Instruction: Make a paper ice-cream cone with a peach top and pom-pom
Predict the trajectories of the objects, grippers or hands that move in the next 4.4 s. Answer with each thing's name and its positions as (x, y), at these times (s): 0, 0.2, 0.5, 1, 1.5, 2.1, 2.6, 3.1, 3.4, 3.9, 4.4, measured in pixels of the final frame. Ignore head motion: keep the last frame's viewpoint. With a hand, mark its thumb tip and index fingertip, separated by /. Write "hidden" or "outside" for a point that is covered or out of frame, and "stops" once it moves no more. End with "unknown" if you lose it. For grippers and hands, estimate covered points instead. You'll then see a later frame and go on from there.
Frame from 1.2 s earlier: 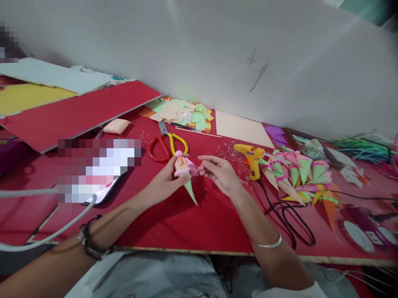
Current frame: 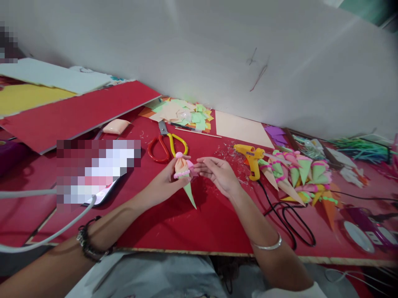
left hand: (191, 176)/(191, 158) (191, 175)/(192, 159) (191, 176)/(191, 159) (190, 175)/(189, 158) (187, 168)/(187, 157) (191, 175)/(193, 162) (191, 174)/(192, 160) (192, 177)/(192, 158) stops
right hand: (205, 159)/(199, 162) (204, 162)/(203, 162) (206, 160)/(202, 160) (204, 163)/(203, 162) (203, 163)/(202, 160) (203, 163)/(201, 165) (203, 162)/(202, 161) (194, 169)/(191, 166) (190, 172)/(185, 169) (190, 173)/(190, 168) (196, 167)/(197, 164)

